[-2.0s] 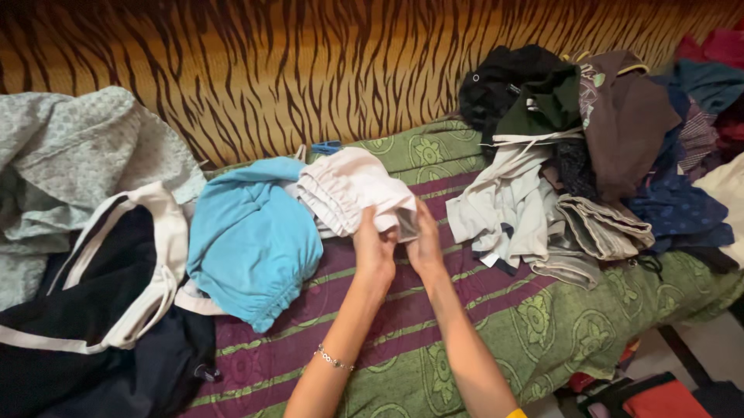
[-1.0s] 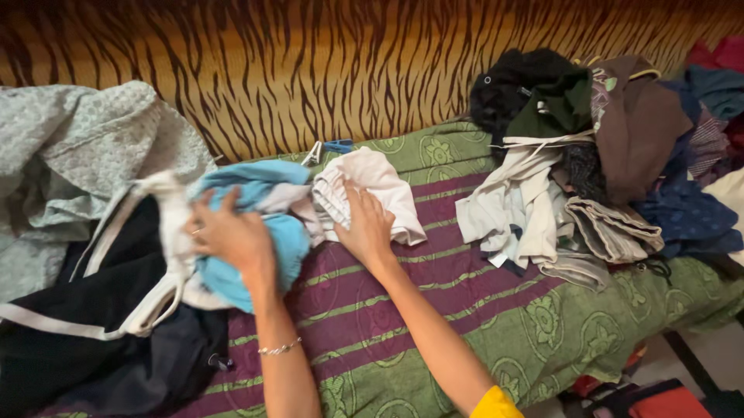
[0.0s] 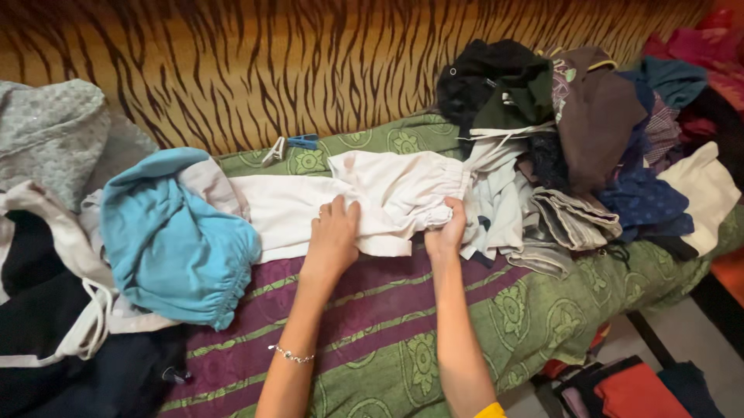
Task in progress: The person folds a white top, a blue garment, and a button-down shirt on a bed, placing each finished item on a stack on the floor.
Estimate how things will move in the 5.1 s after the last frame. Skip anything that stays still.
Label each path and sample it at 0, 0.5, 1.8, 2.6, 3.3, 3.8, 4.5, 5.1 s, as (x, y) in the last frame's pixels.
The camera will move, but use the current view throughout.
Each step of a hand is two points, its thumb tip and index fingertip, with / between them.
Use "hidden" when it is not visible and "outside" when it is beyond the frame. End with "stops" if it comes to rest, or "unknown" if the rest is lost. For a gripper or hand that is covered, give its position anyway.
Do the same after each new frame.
white garment with elastic waistband: (355, 202) (404, 180) (397, 218) (460, 203) (474, 222) (461, 222) (369, 230) (384, 233)
left hand: (347, 242)/(358, 204) (310, 207)/(319, 179) (384, 192)/(385, 181) (425, 209)/(430, 168) (389, 223)/(365, 213) (353, 211)/(362, 211) (263, 233)/(267, 239) (272, 283)/(295, 250)
right hand: (448, 199)/(443, 189) (508, 165)/(499, 156) (414, 265)/(405, 258) (517, 190)/(517, 165) (526, 223)/(527, 199) (519, 225)/(520, 200) (437, 258)/(429, 236) (457, 275)/(450, 250)

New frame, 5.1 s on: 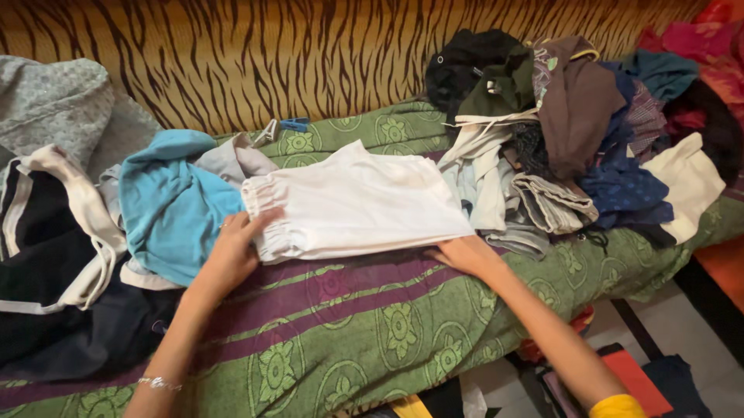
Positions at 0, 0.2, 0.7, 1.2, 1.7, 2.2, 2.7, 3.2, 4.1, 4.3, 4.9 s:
white garment with elastic waistband: (360, 206) (362, 204) (391, 224) (353, 223) (352, 219) (346, 225) (310, 218) (302, 219) (352, 244) (371, 243) (595, 338)
left hand: (254, 244)/(276, 215) (257, 240)/(280, 211) (270, 205)/(265, 189) (259, 202)/(267, 212) (258, 204)/(267, 204) (259, 208)/(265, 205) (242, 204)/(261, 205) (265, 214)/(262, 204) (348, 231)/(334, 219) (368, 236)/(346, 219) (562, 354)/(546, 327)
right hand: (430, 250)/(424, 227) (456, 242)/(447, 230) (528, 152)/(524, 141) (442, 203)/(460, 195) (448, 231)/(453, 205) (436, 194)/(429, 184) (263, 278)/(244, 247) (315, 267)/(319, 231) (409, 244)/(420, 217) (425, 255)/(440, 217) (661, 381)/(672, 349)

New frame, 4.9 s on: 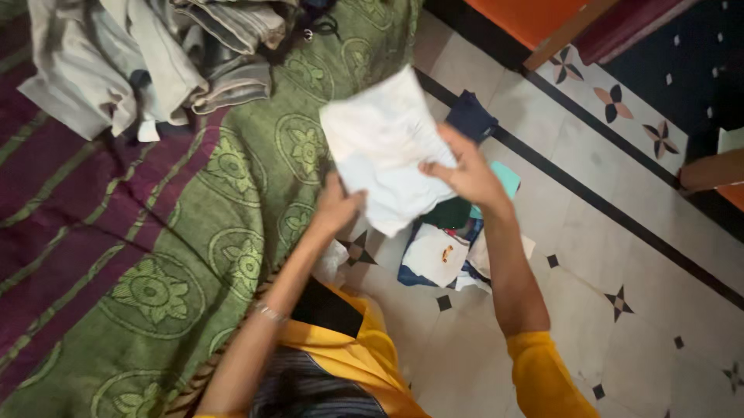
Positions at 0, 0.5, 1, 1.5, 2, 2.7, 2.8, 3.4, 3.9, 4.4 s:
white garment with elastic waistband: (389, 151) (377, 237) (384, 256) (384, 256) hidden hidden hidden hidden hidden hidden
left hand: (361, 193)/(343, 175) (348, 197)/(342, 189) (319, 192)/(325, 181) outside outside outside outside outside outside outside
right hand: (420, 170)/(419, 131) (395, 212)/(380, 194) (345, 145)/(345, 146) (98, 247)/(102, 244) outside outside outside outside outside outside

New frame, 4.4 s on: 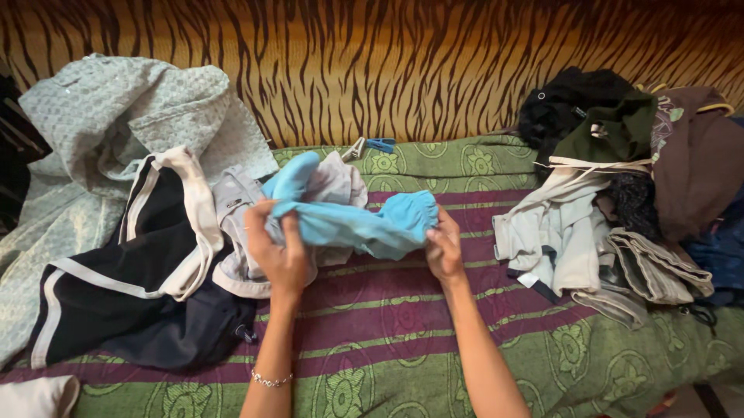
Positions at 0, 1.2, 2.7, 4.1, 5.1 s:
light blue shorts: (349, 221) (356, 225) (400, 256) (391, 254) (393, 248)
left hand: (289, 212)/(281, 208) (289, 211)/(270, 196) (341, 224)/(342, 215) (330, 218)/(334, 213) (332, 217)/(336, 211)
right hand: (430, 231)/(420, 201) (454, 226)/(427, 209) (494, 219)/(481, 218) (481, 209)/(485, 202) (495, 205)/(487, 197)

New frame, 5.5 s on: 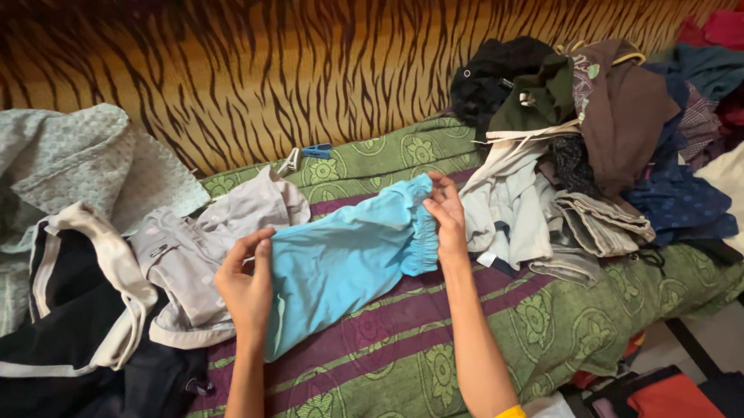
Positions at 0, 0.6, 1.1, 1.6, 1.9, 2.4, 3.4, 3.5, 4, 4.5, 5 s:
light blue shorts: (343, 258) (339, 259) (347, 258) (349, 259) (352, 266) (350, 265) (370, 252) (374, 251) (372, 262) (377, 269) (361, 277)
left hand: (265, 241)/(268, 232) (266, 243)/(268, 228) (277, 252)/(279, 237) (276, 251)/(272, 246) (289, 257)/(282, 250) (287, 246)/(270, 240) (322, 265)/(308, 249) (322, 265)/(308, 251) (309, 269)/(302, 262) (320, 268)/(315, 248) (187, 276)/(179, 274)
right hand: (425, 204)/(430, 175) (423, 210)/(417, 193) (420, 204)/(428, 188) (432, 203)/(434, 195) (440, 207)/(434, 189) (432, 210)/(426, 199) (409, 214)/(407, 199) (416, 211)/(418, 200) (405, 225)/(411, 216) (411, 235)/(413, 222) (577, 181)/(544, 186)

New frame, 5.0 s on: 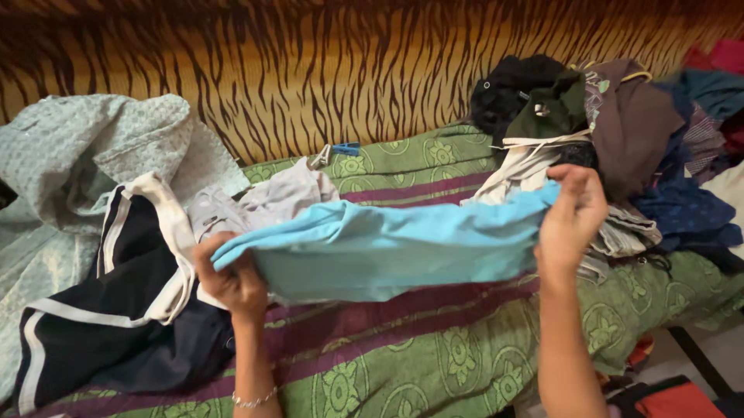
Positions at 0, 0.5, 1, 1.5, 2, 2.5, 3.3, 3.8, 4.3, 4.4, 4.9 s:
light blue shorts: (389, 247) (367, 231) (372, 234) (373, 231) (378, 229) (381, 236) (376, 230) (374, 237) (376, 235) (372, 239) (391, 242)
left hand: (240, 240)/(233, 237) (288, 216)/(269, 202) (311, 247)/(310, 232) (333, 311)/(329, 291) (333, 310)/(333, 297) (315, 302)/(317, 299) (331, 305)/(326, 292) (322, 318)/(322, 305) (331, 324)/(333, 303) (329, 326)/(331, 306) (291, 298)/(292, 279)
right hand: (580, 171)/(551, 178) (446, 173)/(461, 163) (473, 217)/(478, 205) (470, 217)/(470, 217) (476, 215)/(466, 213) (484, 220)/(478, 223) (468, 230)/(472, 228) (474, 226)/(474, 239) (478, 226)/(477, 232) (471, 232)/(469, 232) (517, 209)/(510, 207)

